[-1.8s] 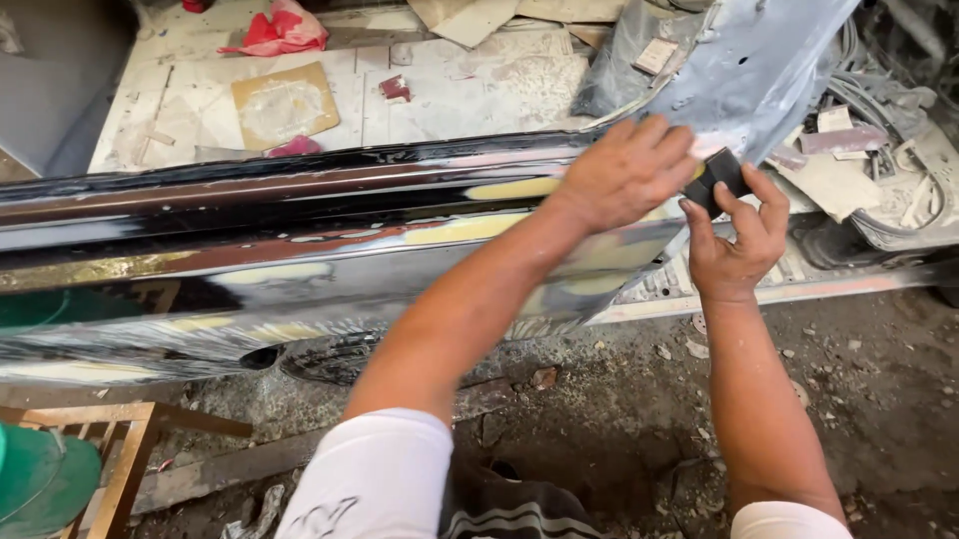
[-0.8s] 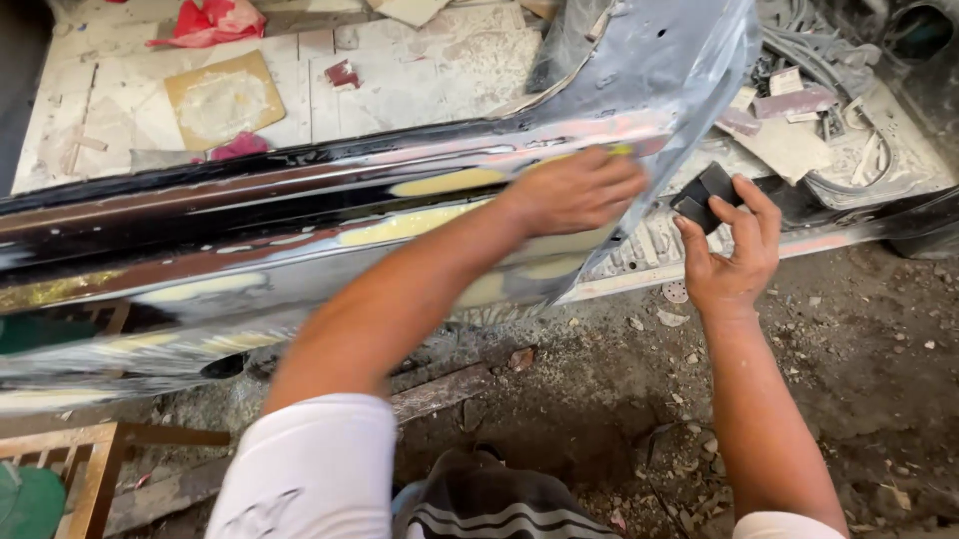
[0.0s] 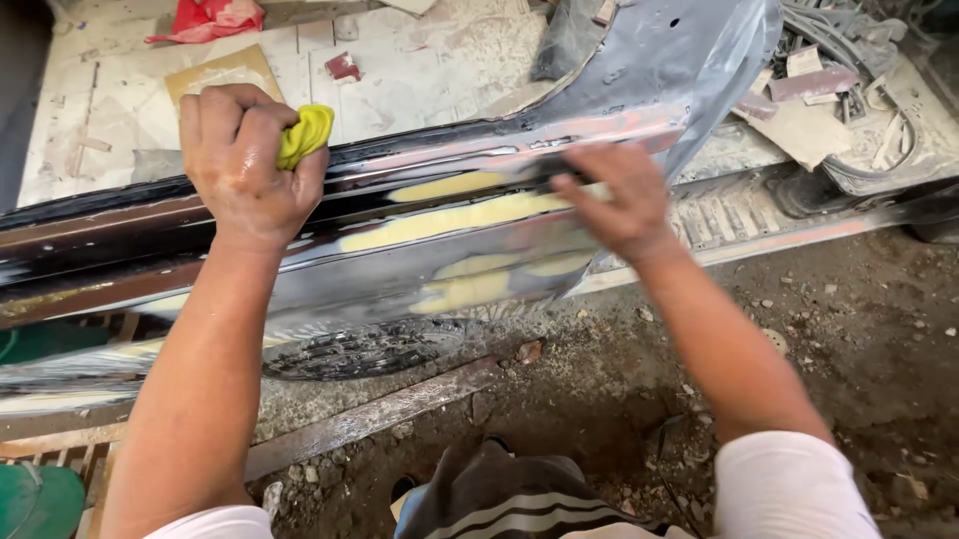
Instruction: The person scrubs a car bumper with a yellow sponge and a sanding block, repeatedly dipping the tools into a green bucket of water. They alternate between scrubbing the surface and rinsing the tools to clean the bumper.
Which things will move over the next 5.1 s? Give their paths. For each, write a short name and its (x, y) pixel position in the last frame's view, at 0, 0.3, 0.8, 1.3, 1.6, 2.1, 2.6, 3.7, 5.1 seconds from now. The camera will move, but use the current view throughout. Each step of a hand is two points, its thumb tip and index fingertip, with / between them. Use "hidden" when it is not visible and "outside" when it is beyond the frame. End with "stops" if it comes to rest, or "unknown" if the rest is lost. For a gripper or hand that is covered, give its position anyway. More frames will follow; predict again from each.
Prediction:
yellow and gray cloth: (303, 133) (308, 124) (289, 130) (281, 124) (287, 123) (282, 127) (285, 127) (308, 133) (309, 142)
dark sanding block: (557, 172) (471, 183) (623, 148) (640, 149) (412, 188) (596, 151) (579, 154) (604, 180) (382, 204)
left hand: (302, 143)/(292, 127) (300, 139)/(291, 118) (288, 143)/(278, 124) (285, 141)/(272, 124) (289, 139)/(275, 125) (286, 142)/(270, 126) (284, 141)/(273, 125) (313, 132)/(294, 121) (321, 151)/(286, 126)
right hand: (567, 187)/(559, 179) (483, 202)/(470, 191) (601, 161)/(613, 155) (628, 171)/(638, 161) (434, 211)/(423, 203) (589, 172)/(594, 168) (571, 176)/(577, 161) (586, 174)/(601, 174) (375, 223)/(377, 209)

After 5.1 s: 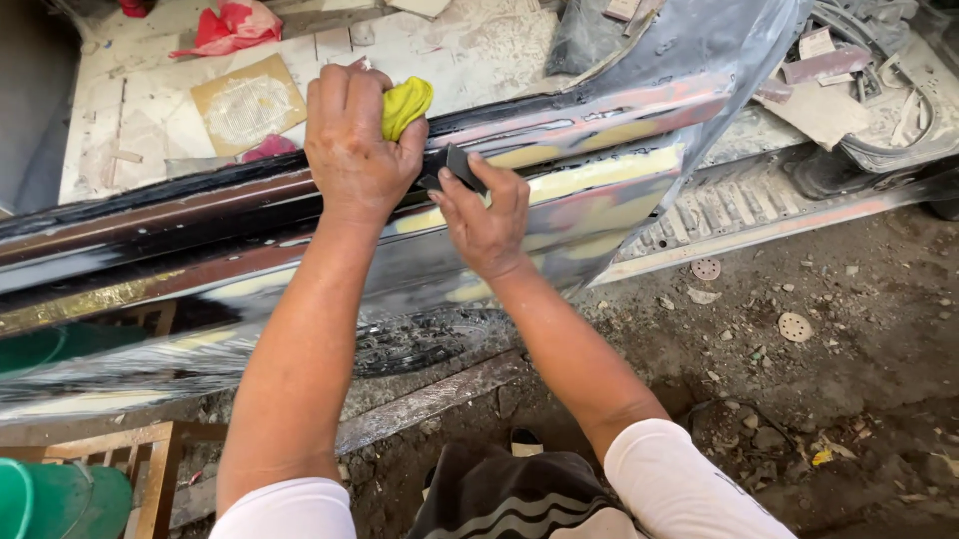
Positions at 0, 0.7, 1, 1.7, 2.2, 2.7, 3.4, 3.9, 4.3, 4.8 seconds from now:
yellow and gray cloth: (403, 106) (395, 107) (389, 110) (652, 85) (435, 207) (581, 178) (585, 166) (545, 198) (201, 293) (341, 259)
dark sanding block: (457, 171) (612, 117) (502, 149) (771, 124) (718, 142) (707, 154) (703, 154) (695, 162) (560, 198) (447, 236)
left hand: (411, 116)/(386, 90) (405, 114)/(383, 94) (398, 115)/(380, 100) (742, 115)/(739, 102) (487, 227)/(482, 217) (628, 212)/(642, 177) (631, 184)/(626, 159) (562, 231)/(557, 199) (234, 285)/(199, 281) (344, 278)/(342, 254)
right hand: (448, 191)/(456, 174) (592, 147)/(588, 146) (498, 176)/(495, 172) (794, 133)/(785, 129) (734, 145)/(726, 146) (724, 153)/(715, 154) (715, 157)/(707, 158) (680, 174)/(702, 159) (544, 215)/(563, 192) (431, 250)/(442, 230)

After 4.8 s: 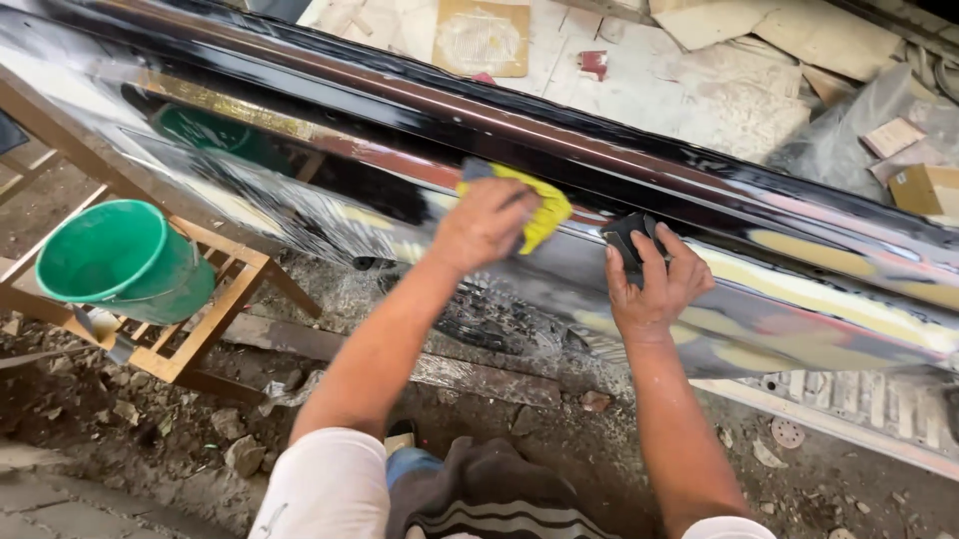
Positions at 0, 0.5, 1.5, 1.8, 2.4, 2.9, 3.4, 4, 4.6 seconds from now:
yellow and gray cloth: (521, 202) (230, 82) (147, 217) (43, 290) outside (117, 276) stops
dark sanding block: (634, 246) (565, 215) (135, 192) (46, 250) (64, 239) (119, 259) (111, 273) (114, 273) (103, 279)
left hand: (516, 220)/(536, 200) (242, 82)/(227, 58) (115, 211)/(123, 202) (12, 290)/(30, 283) outside (98, 285)/(96, 282) (110, 289)/(107, 278) (109, 290)/(111, 284) (103, 290)/(104, 292)
right hand: (609, 247)/(635, 238) (540, 222)/(565, 207) (134, 199)/(141, 191) (41, 250)/(52, 248) (60, 226)/(68, 235) (114, 241)/(123, 250) (97, 252)/(102, 259) (110, 259)/(115, 264) (103, 276)/(100, 278)

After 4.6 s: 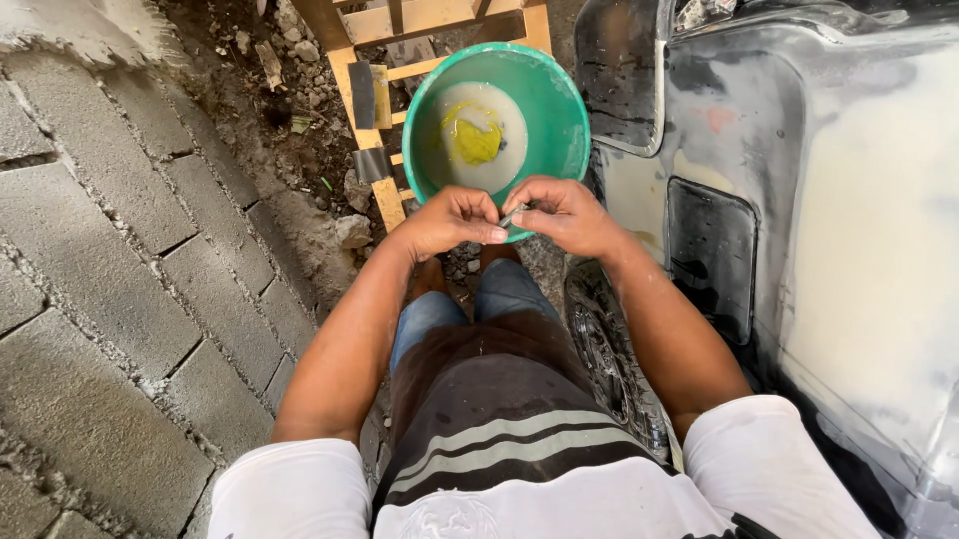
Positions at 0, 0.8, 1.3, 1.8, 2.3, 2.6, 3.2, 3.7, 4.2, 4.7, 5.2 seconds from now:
yellow and gray cloth: (475, 136) (475, 136) (486, 179) (499, 151) (530, 173) (617, 284) (528, 217) (554, 253) (915, 500) outside outside
dark sanding block: (511, 217) (472, 181) (442, 188) (448, 210) (449, 159) (491, 161) (484, 165) (502, 209) (802, 373) outside outside
left hand: (502, 235)/(496, 231) (473, 202)/(468, 205) (447, 205)/(440, 210) (453, 228)/(444, 229) (463, 174)/(453, 193) (502, 160)/(499, 179) (499, 166)/(489, 184) (514, 210)/(512, 220) (794, 397)/(767, 397) outside outside
right hand: (517, 219)/(509, 213) (486, 199)/(487, 187) (511, 195)/(495, 182) (510, 191)/(506, 170) (546, 191)/(543, 173) (674, 225)/(663, 193) (535, 165)/(513, 171) (557, 201)/(546, 195) (866, 422)/(847, 397) outside outside

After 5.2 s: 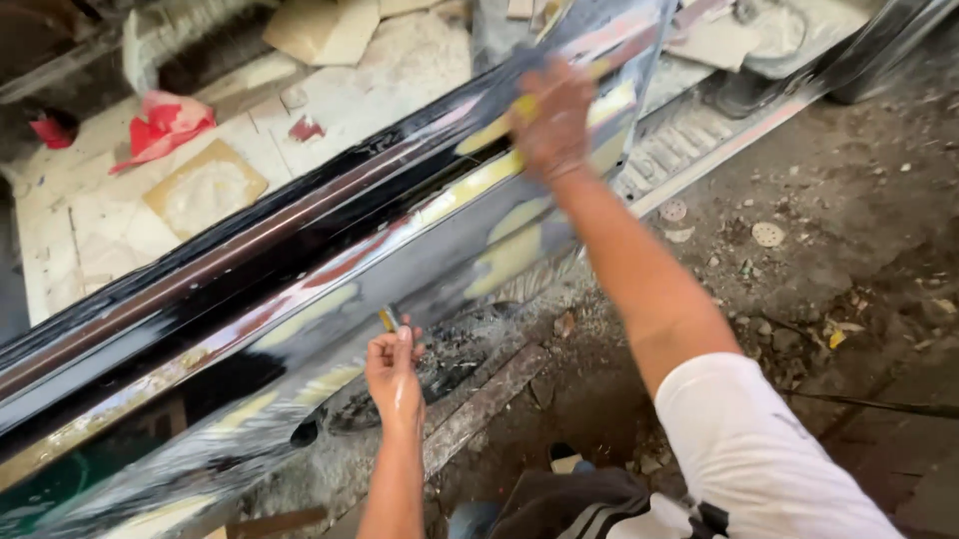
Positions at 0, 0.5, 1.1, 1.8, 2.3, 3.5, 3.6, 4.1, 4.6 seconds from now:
yellow and gray cloth: (527, 102) (545, 123) (514, 174) (635, 90) (645, 85) (643, 88) (642, 85) (639, 97) (658, 81)
dark sanding block: (391, 319) (409, 305) (448, 228) (586, 114) (558, 141) (587, 128) (597, 121) (545, 158) (540, 153)
left hand: (403, 337)/(401, 344) (428, 315)/(423, 323) (466, 235)/(442, 230) (594, 144)/(588, 125) (569, 167)/(564, 145) (585, 166)/(596, 131) (594, 157)/(601, 126) (555, 183)/(557, 154) (554, 175)/(558, 143)
right hand: (512, 112)/(529, 79) (532, 121)/(556, 115) (518, 186)/(517, 165) (626, 112)/(636, 89) (632, 104)/(642, 87) (634, 104)/(644, 87) (633, 107)/(641, 88) (630, 111)/(642, 95) (656, 92)/(659, 78)

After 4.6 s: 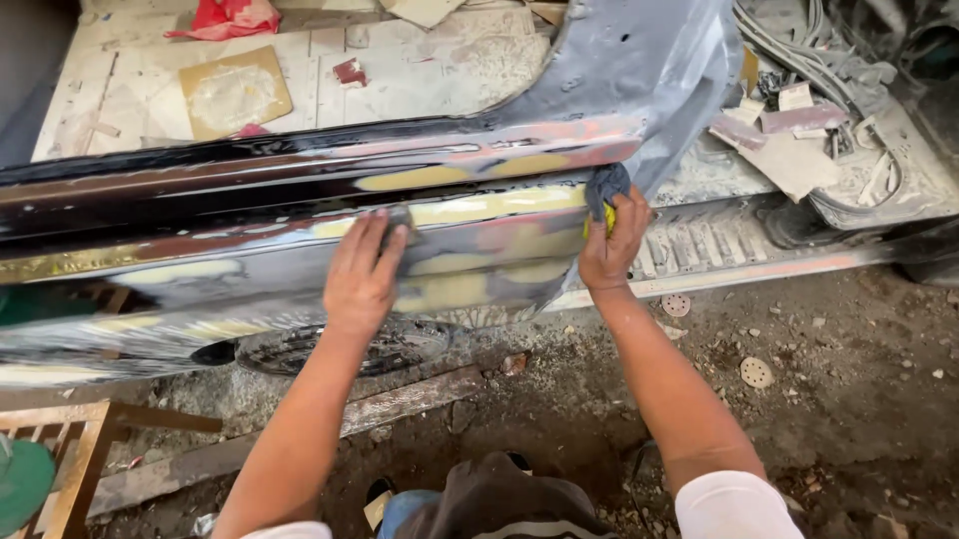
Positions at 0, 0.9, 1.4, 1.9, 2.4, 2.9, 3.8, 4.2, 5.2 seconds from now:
yellow and gray cloth: (604, 198) (435, 235) (515, 220) (622, 202) (444, 129) (444, 127) (436, 131) (442, 132) (447, 135)
dark sanding block: (393, 225) (235, 249) (285, 265) (486, 241) (436, 249) (384, 258) (447, 261) (468, 262) (509, 270)
left hand: (405, 254)/(418, 223) (238, 270)/(243, 250) (288, 273)/(293, 266) (468, 259)/(488, 240) (558, 260)/(576, 224) (367, 282)/(383, 256) (573, 289)/(598, 245) (427, 290)/(455, 267) (475, 289)/(488, 275)
right hand: (595, 210)/(608, 195) (406, 269)/(402, 247) (505, 233)/(508, 228) (621, 201)/(632, 180) (464, 147)/(442, 105) (462, 135)/(451, 98) (453, 147)/(442, 107) (461, 135)/(446, 102) (462, 144)/(458, 117)

